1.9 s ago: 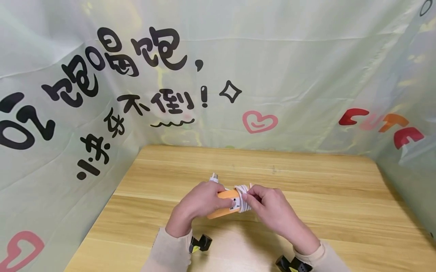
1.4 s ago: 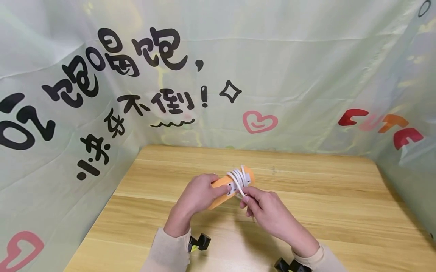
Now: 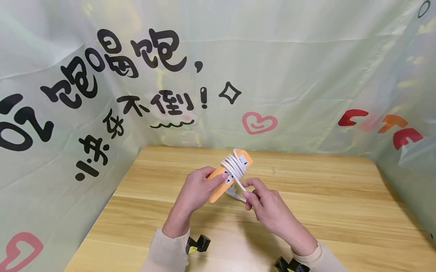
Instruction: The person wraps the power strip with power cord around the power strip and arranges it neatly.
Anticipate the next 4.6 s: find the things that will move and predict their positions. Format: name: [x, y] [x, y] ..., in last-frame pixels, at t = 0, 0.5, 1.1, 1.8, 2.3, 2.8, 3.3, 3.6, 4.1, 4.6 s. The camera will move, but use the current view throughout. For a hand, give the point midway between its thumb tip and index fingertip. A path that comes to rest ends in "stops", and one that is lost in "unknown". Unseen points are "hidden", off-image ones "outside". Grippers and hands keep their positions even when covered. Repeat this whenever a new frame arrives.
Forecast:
orange power strip with white cord: [229, 175] [226, 174] [223, 168] [224, 168] [225, 169] [227, 172] [236, 188] [236, 189] [240, 205] [240, 217]
left hand: [229, 177] [227, 175] [222, 169] [223, 170] [226, 173] [228, 175] [236, 191] [236, 192] [239, 207] [240, 219]
right hand: [246, 193] [244, 196] [249, 196] [252, 192] [254, 188] [257, 192] [256, 192] [259, 196] [264, 197] [258, 196]

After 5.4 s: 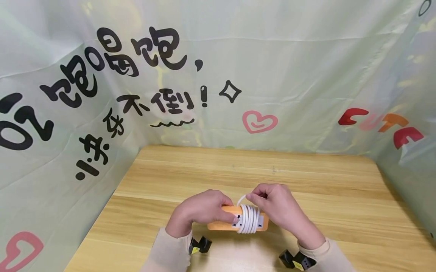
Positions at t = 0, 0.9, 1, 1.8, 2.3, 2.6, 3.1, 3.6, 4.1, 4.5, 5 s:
orange power strip with white cord: [238, 219] [232, 200] [233, 196] [231, 177] [232, 172] [229, 167] [218, 157] [225, 163] [245, 232] [248, 227] [246, 203]
left hand: [236, 222] [233, 205] [233, 202] [231, 182] [233, 178] [228, 172] [217, 162] [223, 167] [240, 231] [248, 220] [248, 197]
right hand: [253, 200] [245, 196] [244, 197] [246, 197] [249, 197] [248, 196] [251, 199] [260, 186] [256, 204] [253, 203] [262, 185]

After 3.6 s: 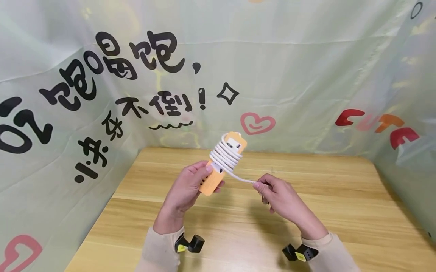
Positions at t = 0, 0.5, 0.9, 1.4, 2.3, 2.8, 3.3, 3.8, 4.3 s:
orange power strip with white cord: [223, 164] [243, 233] [246, 227] [244, 204] [252, 200] stops
left hand: [221, 168] [238, 231] [247, 221] [246, 198] [250, 206] [243, 213] [244, 214] [233, 198] [232, 200]
right hand: [258, 187] [254, 205] [251, 204] [260, 186] [259, 194] [258, 192] [260, 191] [255, 194] [256, 192]

